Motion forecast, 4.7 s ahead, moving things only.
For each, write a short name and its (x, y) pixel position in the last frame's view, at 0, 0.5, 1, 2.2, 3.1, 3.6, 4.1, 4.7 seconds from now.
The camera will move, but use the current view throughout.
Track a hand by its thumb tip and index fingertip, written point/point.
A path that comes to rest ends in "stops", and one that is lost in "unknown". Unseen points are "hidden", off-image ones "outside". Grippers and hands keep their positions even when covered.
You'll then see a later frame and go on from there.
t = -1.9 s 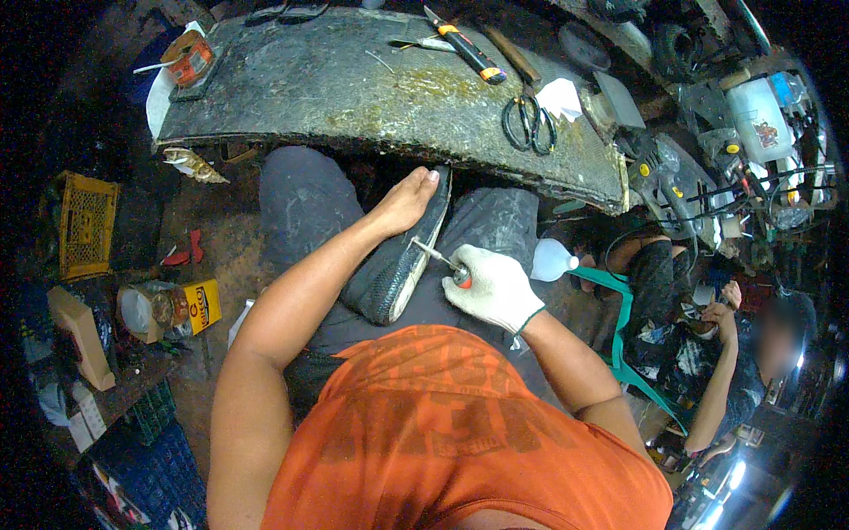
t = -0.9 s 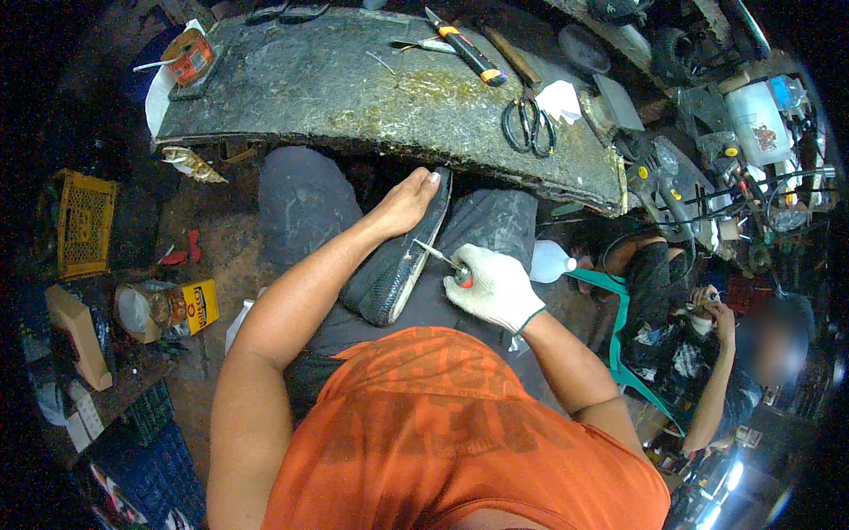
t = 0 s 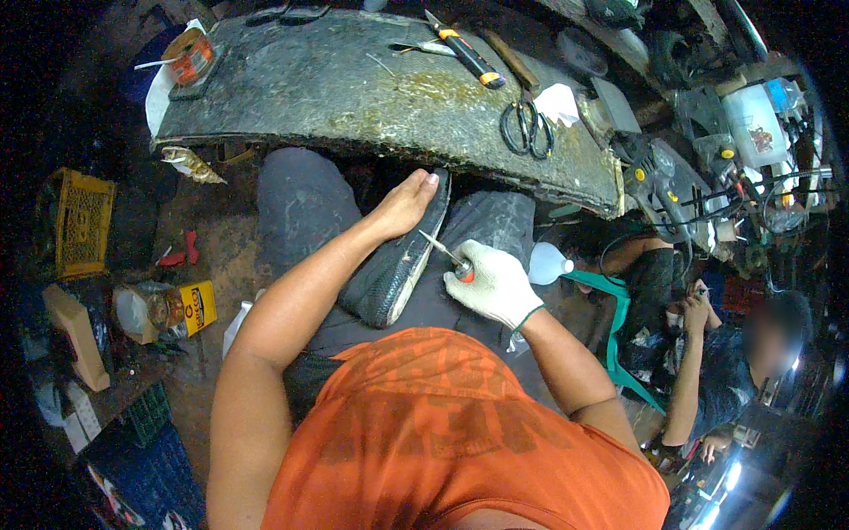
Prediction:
orange-handled pointed tool: (460, 265) (450, 278) (447, 282) (458, 276) (448, 277) (446, 281) (448, 273) (445, 281)
left hand: (436, 177)/(428, 188) (438, 176)/(428, 187) (440, 183)/(429, 192) (422, 195)/(413, 191) (425, 199)/(411, 201) stops
right hand: (449, 280)/(460, 265) (442, 291)/(452, 274) (442, 296)/(449, 277) (450, 286)/(462, 278) (445, 287)/(451, 276) (444, 288)/(452, 278) (445, 282)/(455, 276) (441, 290)/(448, 279)

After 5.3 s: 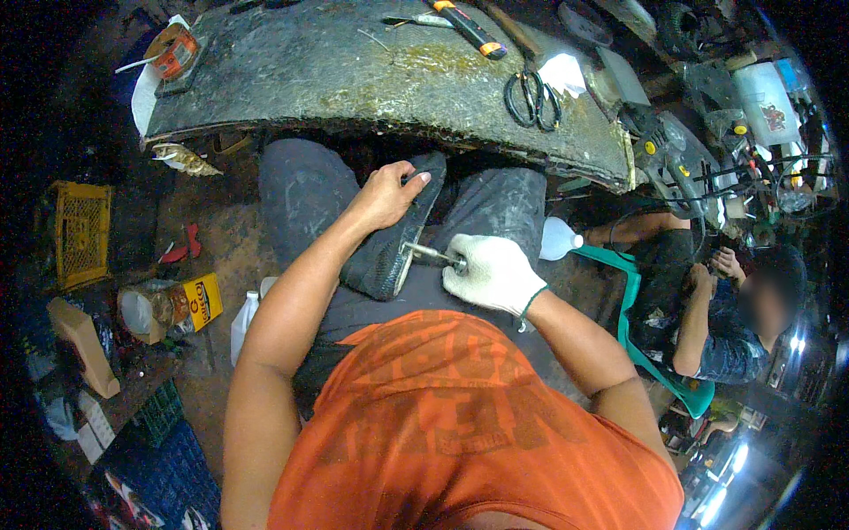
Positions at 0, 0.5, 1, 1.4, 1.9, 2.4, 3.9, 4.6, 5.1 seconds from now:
orange-handled pointed tool: (454, 261) (449, 262) (447, 268) (443, 271) (444, 247) (443, 248) (445, 247) (443, 267) (445, 268)

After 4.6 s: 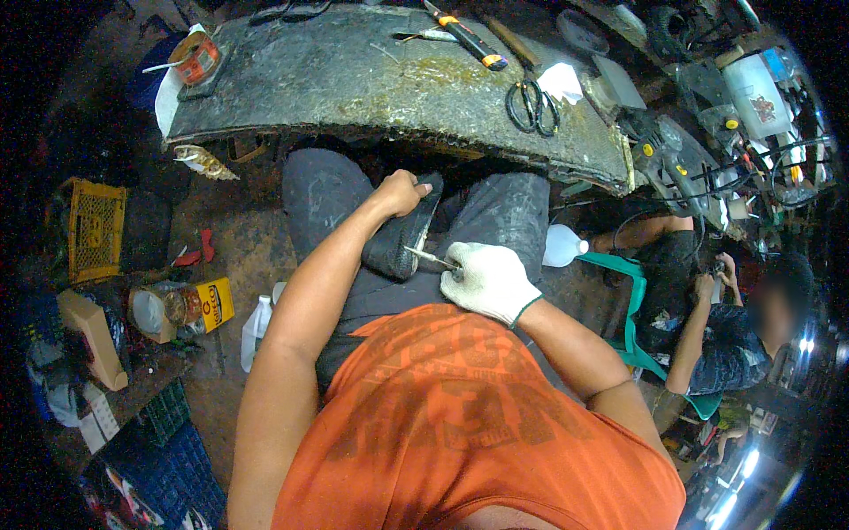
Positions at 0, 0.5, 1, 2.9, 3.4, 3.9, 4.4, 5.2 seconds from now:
black slip-on shoe: (405, 229) (406, 230) (403, 230) (423, 223) (407, 223) (411, 229) (403, 219) (412, 218)
orange-handled pointed tool: (451, 266) (454, 267) (444, 263) (577, 203) (570, 202) (566, 206) (565, 215) (517, 259)
left hand: (429, 188)/(412, 186) (432, 191)/(412, 193) (430, 185)/(414, 191) (399, 252)/(391, 225) (375, 261)/(369, 231) (362, 259)/(365, 239) (359, 205)/(365, 200) (406, 210)/(417, 215)
right hand: (450, 274)/(456, 264) (452, 275)/(458, 266) (441, 271)/(449, 261) (610, 183)/(592, 188) (598, 181)/(593, 188) (591, 182)/(592, 186) (590, 189)/(577, 193) (495, 275)/(503, 259)

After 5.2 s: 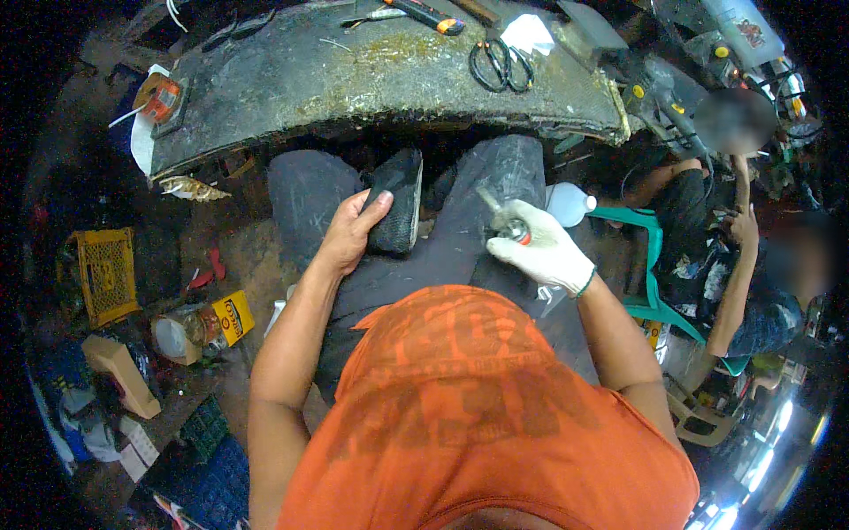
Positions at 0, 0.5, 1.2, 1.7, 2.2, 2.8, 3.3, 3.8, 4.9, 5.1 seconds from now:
black slip-on shoe: (397, 201) (408, 209) (407, 210) (415, 191) (455, 198) (447, 199) (452, 197) (454, 197) stops
orange-handled pointed tool: (512, 227) (473, 238) (468, 246) (491, 222) (520, 218) (506, 222) (508, 227) (514, 227) stops
left hand: (388, 195)/(402, 198) (400, 211)/(412, 211) (404, 199)/(415, 206) (422, 195)/(427, 192) (463, 168)/(467, 184) (442, 169)/(451, 181) (449, 166)/(456, 182) (456, 167)/(462, 182) stops
right hand: (491, 246)/(499, 228) (468, 247)/(480, 240) (465, 253)/(474, 240) (481, 235)/(492, 224) (511, 224)/(523, 223) (502, 229)/(515, 225) (504, 231)/(517, 225) (507, 230)/(522, 225) stops

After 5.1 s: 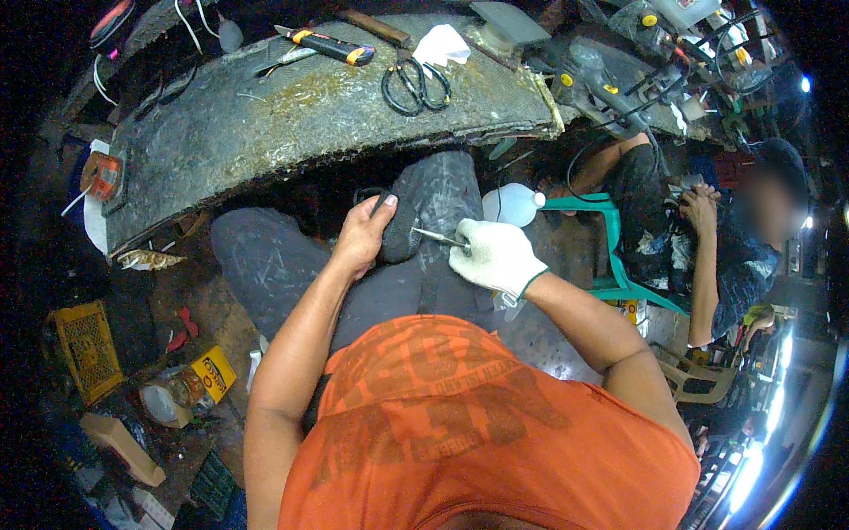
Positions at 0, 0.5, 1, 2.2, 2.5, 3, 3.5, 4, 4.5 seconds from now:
orange-handled pointed tool: (460, 245) (460, 240) (459, 237) (451, 238) (452, 243) (470, 224) (480, 222) (478, 228) (474, 236)
left hand: (393, 198)/(403, 208) (392, 198)/(402, 210) (387, 199)/(397, 208) (394, 195)/(404, 205) (398, 194)/(406, 208) (403, 212)/(403, 213) (439, 178)/(437, 185) (450, 180)/(439, 190) (453, 179)/(442, 188)
right hand: (456, 248)/(471, 243) (455, 248)/(468, 242) (454, 247)/(467, 241) (447, 245)/(461, 236) (447, 249)/(461, 237) (456, 238)/(464, 229) (466, 232)/(475, 229) (468, 238)/(477, 235) (467, 241)/(476, 236)

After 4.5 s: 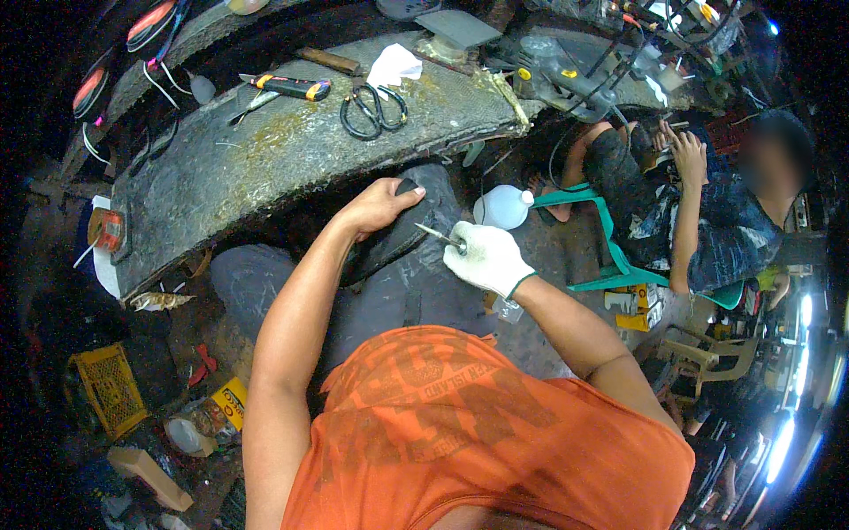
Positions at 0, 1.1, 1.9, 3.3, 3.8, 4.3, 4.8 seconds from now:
black slip-on shoe: (389, 236) (389, 235) (386, 234) (372, 286) (380, 294) stops
orange-handled pointed tool: (456, 244) (455, 240) (454, 237) (471, 271) (474, 283) (472, 281) (458, 273)
left hand: (426, 192)/(419, 202) (426, 190)/(419, 200) (422, 188)/(414, 198) (405, 235)/(405, 230) (402, 253)/(402, 242) (401, 249)/(400, 240) (396, 243)/(398, 238)
right hand: (449, 250)/(459, 244) (447, 247)/(457, 243) (445, 244)/(454, 241) (442, 259)/(447, 266) (447, 276)/(454, 285) (444, 279)/(450, 286) (443, 283)/(449, 285)

